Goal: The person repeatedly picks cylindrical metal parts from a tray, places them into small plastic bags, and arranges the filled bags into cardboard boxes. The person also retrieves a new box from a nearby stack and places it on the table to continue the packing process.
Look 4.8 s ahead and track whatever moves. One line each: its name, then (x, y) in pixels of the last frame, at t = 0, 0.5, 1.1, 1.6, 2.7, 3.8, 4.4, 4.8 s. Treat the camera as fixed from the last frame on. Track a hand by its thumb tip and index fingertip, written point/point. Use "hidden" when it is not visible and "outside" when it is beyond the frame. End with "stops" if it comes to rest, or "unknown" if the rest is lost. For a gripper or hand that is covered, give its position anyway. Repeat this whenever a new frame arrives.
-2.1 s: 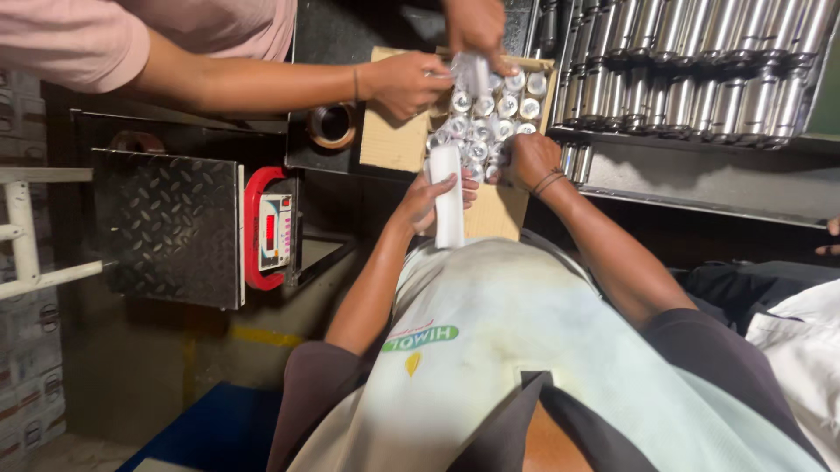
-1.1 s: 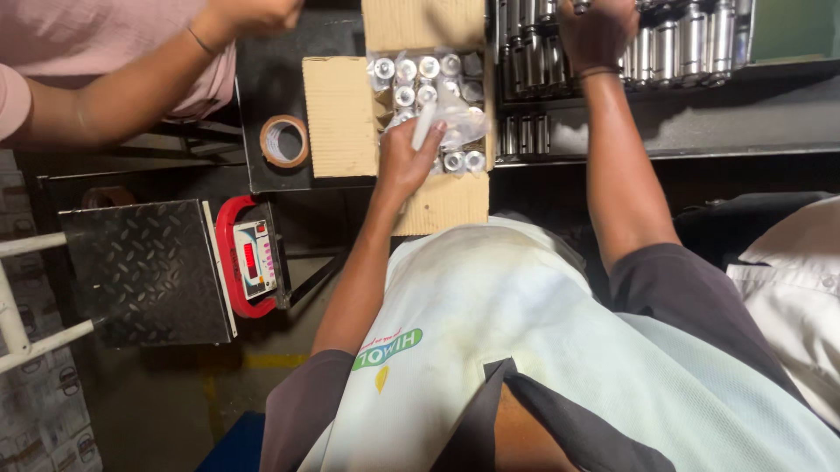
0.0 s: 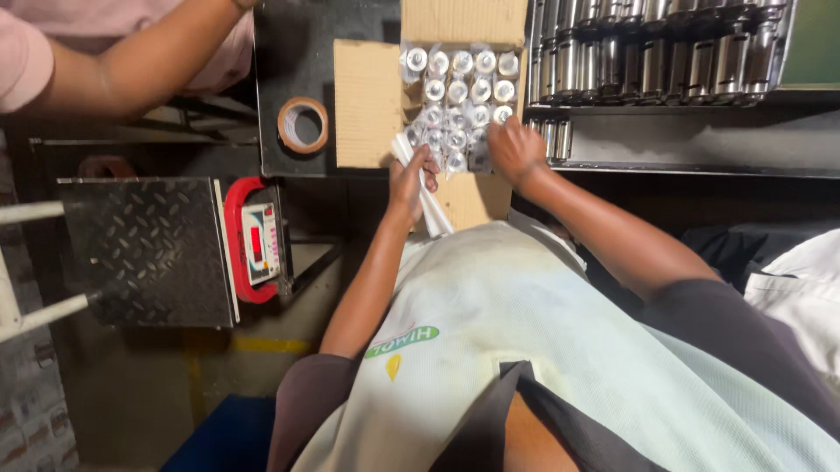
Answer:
bundle of small plastic bags: (423, 187) (426, 183) (432, 144) (433, 130) (393, 205) (416, 170) (428, 131) (432, 164)
cylindrical metal part: hidden hidden hidden (609, 22) (412, 113) hidden hidden hidden
small clear plastic bag: hidden (434, 120) (469, 139) (460, 125) hidden hidden hidden hidden
cylindrical metal part: hidden hidden hidden hidden hidden hidden (625, 30) (482, 137)
small clear plastic bag: hidden hidden hidden hidden hidden (455, 136) (453, 123) (420, 139)
left hand: (427, 148)/(430, 155) (429, 160)/(433, 155) (468, 138)/(462, 138) (449, 128)/(442, 127) (387, 166)/(393, 177) (423, 132)/(432, 127) (444, 131)/(438, 132) (462, 141)/(468, 140)
right hand: (497, 133)/(499, 127) (441, 122)/(456, 80) (479, 159)/(485, 133) outside/(600, 9) (400, 108)/(404, 93) (469, 118)/(470, 123) outside/(638, 7) (483, 146)/(478, 134)

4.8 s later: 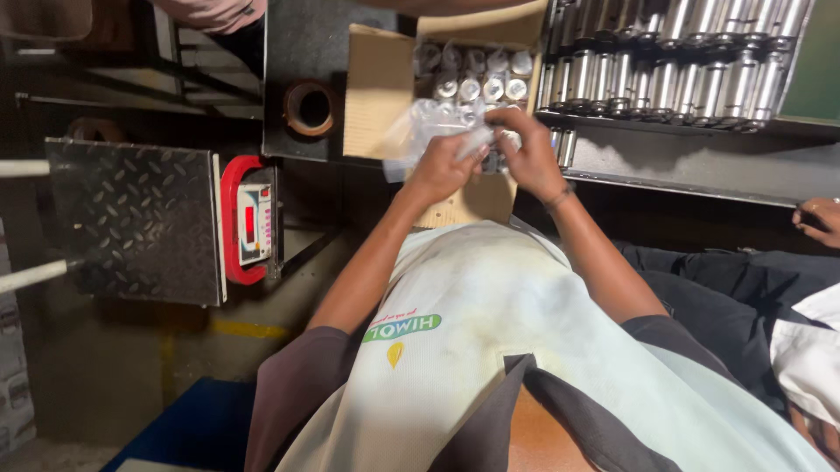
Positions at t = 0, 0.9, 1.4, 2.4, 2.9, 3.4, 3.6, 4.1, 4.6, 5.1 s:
cardboard box with white printed exterior: (472, 105) (472, 105) (472, 105) (472, 108) (470, 115) (423, 160) (428, 157) (423, 163) (437, 157) (431, 159)
brown packing tape roll: (310, 108) (310, 108) (310, 108) (310, 108) (310, 108) (310, 108) (310, 108) (310, 108) (370, 103) (433, 155)
bundle of small plastic bags: (440, 157) (392, 185) (396, 123) (383, 157) (396, 188) (325, 138) (391, 163) (395, 192) (382, 179) (385, 185)
cylindrical metal part: (492, 135) (446, 195) (431, 98) hidden hidden hidden hidden hidden hidden hidden
small clear plastic bag: (430, 131) (442, 195) (428, 100) hidden hidden hidden hidden hidden hidden hidden
left hand: (473, 137)/(478, 137) (412, 165)/(418, 167) (420, 102)/(401, 110) (408, 157)/(394, 158) (421, 155)/(418, 171) (372, 148)/(312, 96) (413, 143)/(413, 120) (426, 187)/(430, 156) (438, 178)/(430, 141) (438, 194)/(437, 156)
right hand: (493, 144)/(488, 132) (450, 186)/(439, 178) (426, 101)/(429, 86) (420, 90)/(430, 57) (519, 188)/(519, 197) (436, 156)/(463, 117) (422, 216)/(442, 167) (439, 189)/(435, 148) (380, 139)/(374, 116) (436, 148)/(441, 139)

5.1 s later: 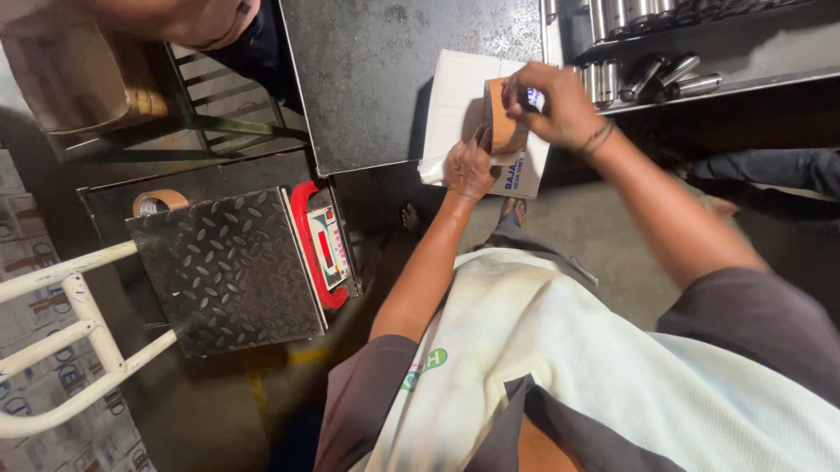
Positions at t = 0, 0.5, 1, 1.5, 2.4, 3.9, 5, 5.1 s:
cardboard box with white printed exterior: (488, 125) (490, 129) (485, 126) (496, 113) (506, 113) (213, 248) (746, 400) (781, 405)
brown packing tape roll: (507, 114) (508, 47) (490, 135) (474, 214) (333, 164) stops
bundle of small plastic bags: (446, 167) (460, 170) (440, 202) (425, 227) (441, 192) (199, 314) (738, 323) (763, 326)
left hand: (502, 160)/(494, 119) (516, 144)/(467, 117) (480, 181)/(469, 181) (457, 216)/(455, 211) (437, 139)/(451, 149) (188, 295)/(169, 287) (734, 345)/(721, 334) (755, 346)/(752, 330)
right hand: (504, 107)/(507, 96) (499, 71)/(485, 29) (444, 68)/(458, 46) (458, 178)/(455, 183) (437, 114)/(423, 100) (105, 189)/(123, 229) outside/(824, 462) outside

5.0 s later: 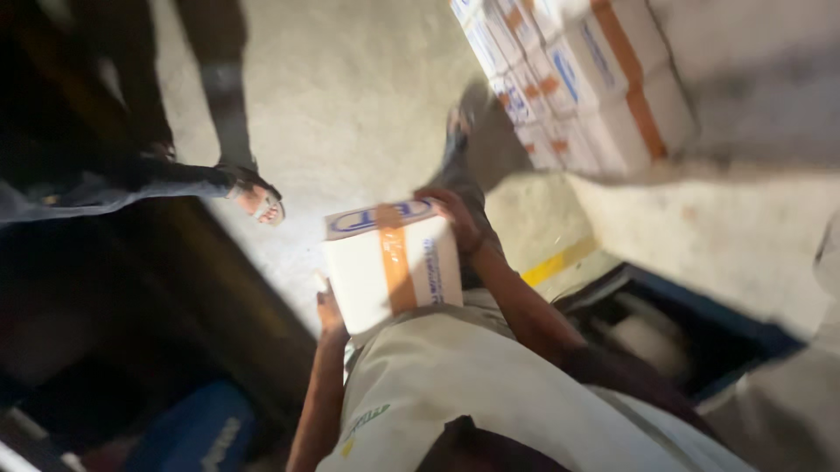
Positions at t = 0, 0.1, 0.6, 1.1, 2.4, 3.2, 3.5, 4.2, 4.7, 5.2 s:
cardboard box with white printed exterior: (394, 266) (385, 223) outside hidden hidden hidden hidden hidden hidden hidden
bundle of small plastic bags: (323, 288) (314, 263) (411, 206) (497, 155) outside outside outside outside outside outside
left hand: (346, 284)/(346, 276) (339, 256)/(327, 251) outside (507, 136)/(505, 140) outside outside outside outside outside outside
right hand: (436, 209)/(418, 201) (395, 139)/(379, 134) outside outside outside outside outside outside outside outside

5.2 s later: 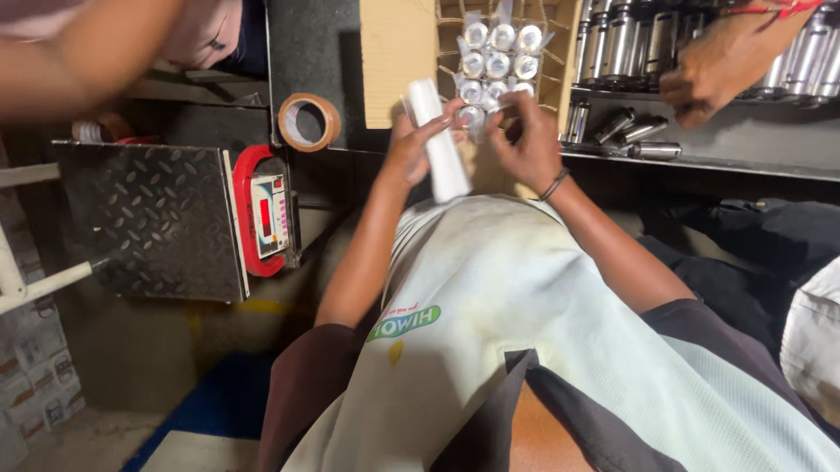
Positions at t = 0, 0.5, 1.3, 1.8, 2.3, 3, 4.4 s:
bundle of small plastic bags: (437, 139) (504, 129) (460, 122) (418, 145) (398, 137) (454, 87) (480, 134)
cylindrical metal part: hidden (544, 123) (512, 137) (445, 114) hidden hidden (442, 113)
small clear plastic bag: hidden (530, 145) (511, 141) (445, 116) hidden hidden hidden
left hand: (451, 118)/(450, 97) (534, 123)/(531, 111) (473, 93)/(477, 95) (423, 118)/(432, 121) (410, 110)/(417, 99) (475, 93)/(463, 92) (470, 98)/(481, 86)
right hand: (477, 132)/(490, 101) (551, 126)/(561, 88) (509, 122)/(497, 109) (445, 124)/(432, 101) (435, 109)/(435, 95) (587, 66)/(609, 68) (513, 106)/(523, 104)

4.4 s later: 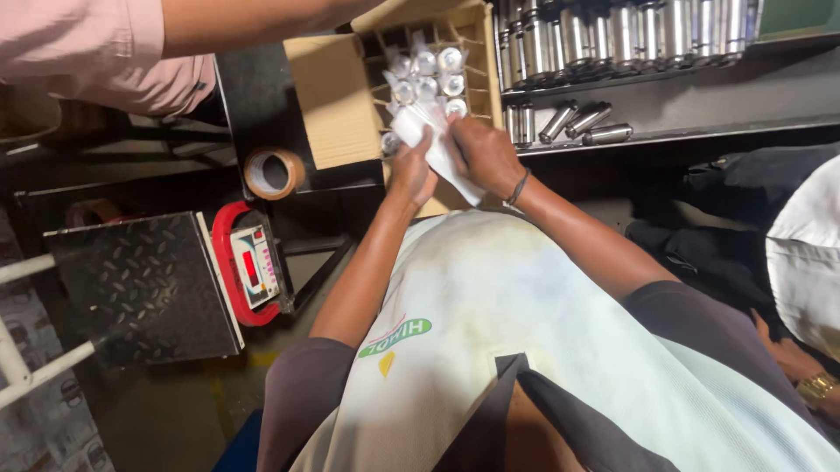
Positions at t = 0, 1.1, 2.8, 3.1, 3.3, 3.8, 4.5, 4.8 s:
bundle of small plastic bags: (436, 155) (445, 139) (441, 145) (425, 115) (429, 107) (421, 171) (459, 153) (463, 148)
cylindrical metal part: hidden hidden hidden (613, 1) (520, 78) (502, 117) hidden hidden
left hand: (420, 124)/(429, 111) (465, 121)/(471, 121) (461, 122)/(456, 116) (442, 110)/(435, 116) (458, 102)/(457, 102) (463, 133)/(460, 117) (441, 117)/(449, 107) (476, 124)/(472, 124)
right hand: (460, 124)/(468, 120) (481, 132)/(476, 115) (483, 127)/(488, 85) outside (555, 56)/(544, 63) (500, 133)/(491, 118) (478, 109)/(487, 109) (505, 137)/(504, 104)

